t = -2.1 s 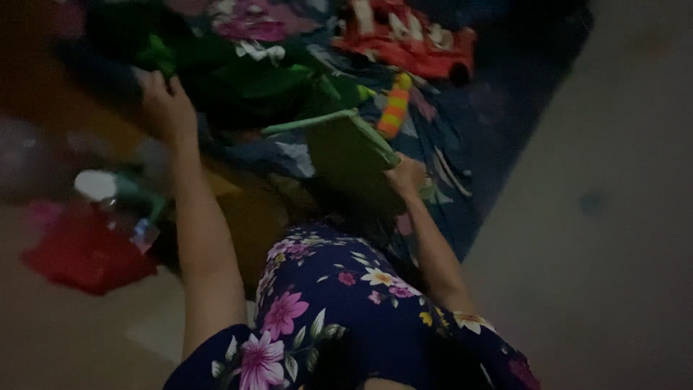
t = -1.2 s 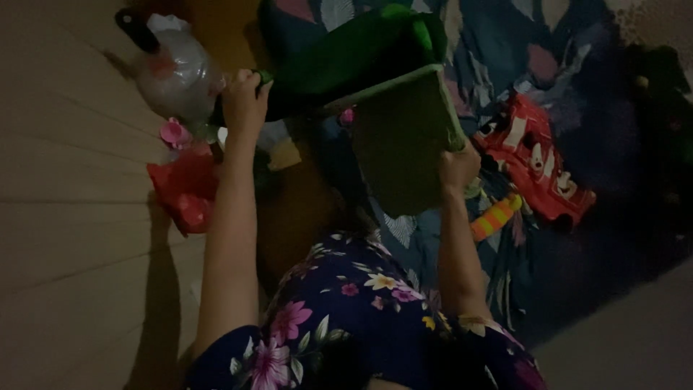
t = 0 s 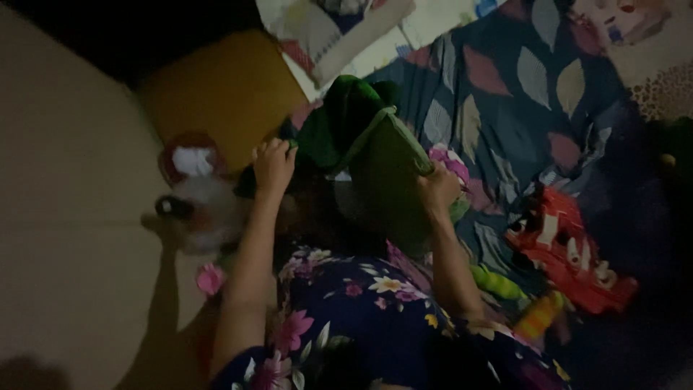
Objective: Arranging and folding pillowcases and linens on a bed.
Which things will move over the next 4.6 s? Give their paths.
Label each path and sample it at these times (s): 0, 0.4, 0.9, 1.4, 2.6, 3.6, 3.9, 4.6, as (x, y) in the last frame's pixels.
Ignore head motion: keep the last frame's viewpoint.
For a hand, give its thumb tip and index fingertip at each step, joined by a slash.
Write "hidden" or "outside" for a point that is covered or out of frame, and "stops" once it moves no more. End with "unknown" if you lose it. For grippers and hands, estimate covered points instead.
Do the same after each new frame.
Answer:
dark green plush pillow: (330, 125) (327, 51) (328, 42) (304, 18) outside stops
olive green cushion: (390, 179) (372, 124) (362, 117) (374, 97) (356, 28) stops
left hand: (294, 146)/(288, 148) (267, 70)/(261, 72) (264, 10)/(260, 12) outside outside (383, 53)/(409, 50) (380, 95)/(408, 89) (408, 114)/(437, 103)
right hand: (421, 175)/(429, 162) (382, 102)/(389, 94) (369, 78)/(377, 73) (394, 23)/(400, 24) outside (349, 111)/(357, 132) (354, 162)/(368, 184) (402, 196)/(419, 217)

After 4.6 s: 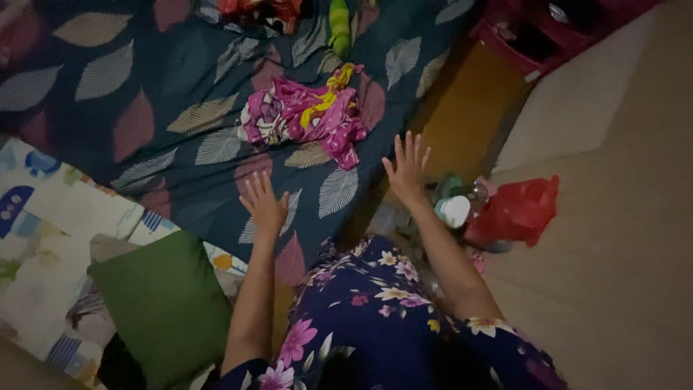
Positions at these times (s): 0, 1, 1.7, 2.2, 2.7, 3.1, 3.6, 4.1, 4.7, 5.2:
pink and yellow cloth: (306, 114) (308, 115) (308, 114) (264, 150) (218, 267) (188, 344) stops
left hand: (289, 195)/(263, 172) (347, 117)/(342, 109) (341, 124)/(332, 124) (206, 186)/(200, 191) unknown
right hand: (384, 159)/(397, 135) (348, 59)/(348, 35) (370, 59)/(371, 41) (335, 47)/(330, 26) (304, 65)/(297, 40) (325, 60)/(321, 32) (388, 26)/outside outside outside outside

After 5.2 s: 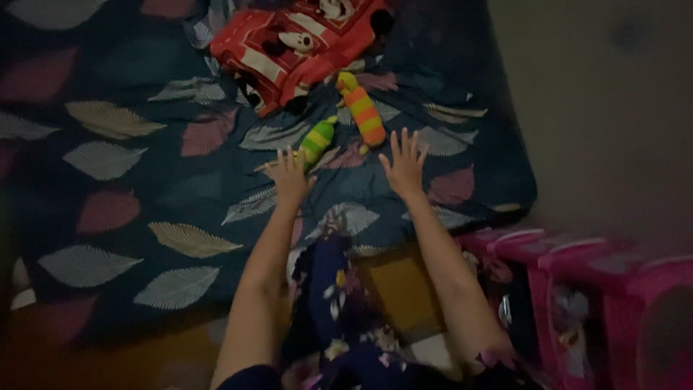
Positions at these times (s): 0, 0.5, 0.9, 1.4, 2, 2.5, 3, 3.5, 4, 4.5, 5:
green striped plush toy: (315, 142) (315, 142) (316, 158) (285, 109) (283, 126) (204, 163) (132, 207) (85, 192) (51, 200) outside outside
orange striped plush duck: (362, 110) (362, 110) (360, 116) (360, 128) (377, 134) (375, 121) (337, 127) (312, 125) (264, 125) (131, 133) outside
red Mickey Mouse cloth: (298, 49) (298, 49) (298, 49) (298, 49) (303, 49) (268, 139) (175, 236) (159, 202) (123, 225) (10, 233) outside
left hand: (315, 177)/(300, 147) (323, 159)/(313, 135) (325, 164)/(307, 143) (295, 106)/(282, 93) (289, 120)/(279, 111) (201, 165)/(179, 150) (111, 234)/(78, 222) (29, 237)/outside outside outside outside
right hand: (380, 154)/(393, 130) (367, 125)/(377, 103) (361, 130)/(374, 109) (361, 139)/(373, 120) (376, 144)/(390, 134) (374, 151)/(396, 130) (334, 177)/(360, 149) (284, 194)/(313, 167) (218, 206)/(235, 176) (39, 222)/(34, 185) outside

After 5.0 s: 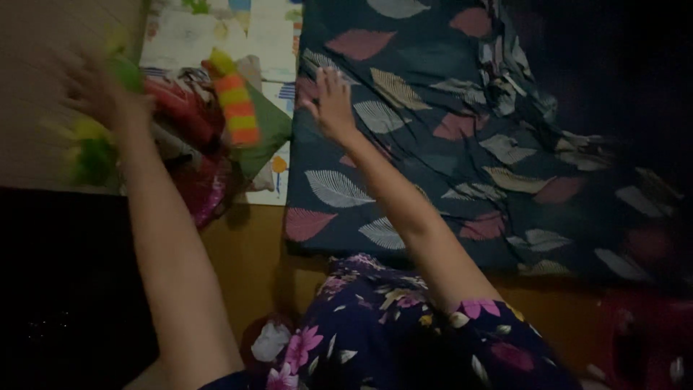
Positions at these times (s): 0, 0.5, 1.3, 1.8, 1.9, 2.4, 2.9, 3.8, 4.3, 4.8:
green striped plush toy: (108, 108) (216, 228) (216, 228) (216, 228) (216, 228) (216, 228) (216, 228) (216, 228) hidden hidden
orange striped plush duck: (235, 103) (270, 91) stops
red Mickey Mouse cloth: (179, 114) (171, 133) (171, 133) (171, 133) (171, 133) (171, 133) (171, 133) (171, 133) (171, 133) hidden
teal leaf-patterned bedsheet: (444, 146) (444, 146) (444, 146) (444, 146) (434, 172) (463, 161) (499, 115) (466, 73) (466, 44) (530, 9)
left hand: (148, 85)/(75, 53) (284, 157)/(263, 130) (372, 229)/(376, 220) (386, 213)/(394, 199) (387, 211)/(391, 202) (369, 192)/(370, 191) (389, 130)/(390, 123) (541, 77)/(542, 70) (431, 72)/(455, 10) outside
right hand: (306, 103)/(321, 70) (392, 146)/(410, 126) (443, 219)/(459, 205) (443, 225)/(457, 208) (442, 224)/(457, 206) (435, 239)/(441, 214) (453, 191)/(470, 164) (506, 102)/(525, 94) (676, 91)/(667, 86) outside

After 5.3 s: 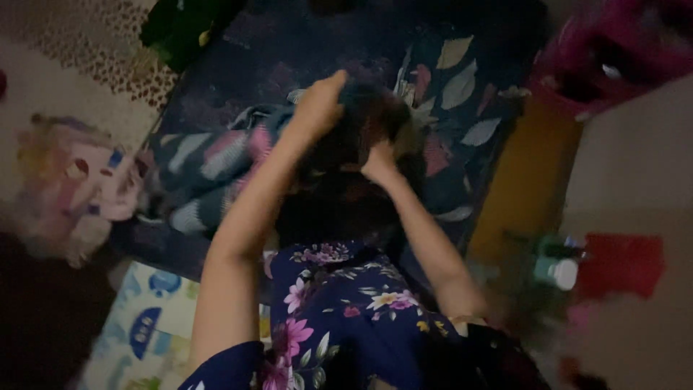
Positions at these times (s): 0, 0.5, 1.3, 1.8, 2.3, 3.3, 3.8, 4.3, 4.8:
teal leaf-patterned bedsheet: (325, 141) (304, 151) (318, 161) (278, 124) (307, 127) (328, 139) (352, 121) outside (396, 39)
left hand: (334, 99)/(338, 82) (261, 86)/(272, 63) (310, 148)/(310, 144) (232, 14)/(249, 6) (222, 66)/(205, 6) (227, 107)/(227, 85) (229, 100)/(220, 96) outside (233, 71)/(224, 65)
right hand: (351, 158)/(370, 117) (378, 129)/(376, 114) (375, 135)/(383, 112) (285, 157)/(318, 110) (350, 128)/(362, 117) (422, 189)/(427, 173) (426, 118)/(430, 121) outside (474, 154)/(496, 154)

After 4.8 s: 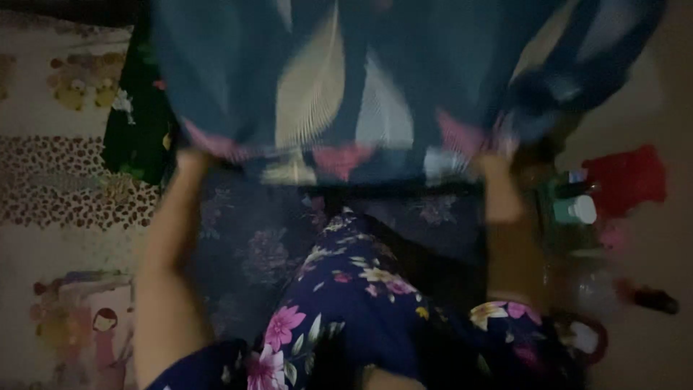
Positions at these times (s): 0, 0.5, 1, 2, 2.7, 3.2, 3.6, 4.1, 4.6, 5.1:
teal leaf-patterned bedsheet: (363, 87) (325, 146) (326, 175) (331, 159) (324, 187) (314, 179) stops
left hand: (230, 176)/(218, 173) (206, 215)/(188, 197) (214, 249)/(210, 245) (222, 246)/(211, 235) (249, 267)/(248, 257) (256, 254)/(258, 243) (270, 255)/(251, 235) (216, 270)/(184, 256) (80, 247)/(43, 231) (37, 201)/(6, 183)
right hand: (472, 154)/(489, 144) (450, 231)/(450, 218) (432, 253)/(433, 241) (432, 273)/(435, 267) (433, 256)/(430, 245) (477, 256)/(480, 244) (397, 231)/(409, 210) (315, 239)/(323, 215) (180, 209)/(193, 186) (122, 177)/(135, 154)

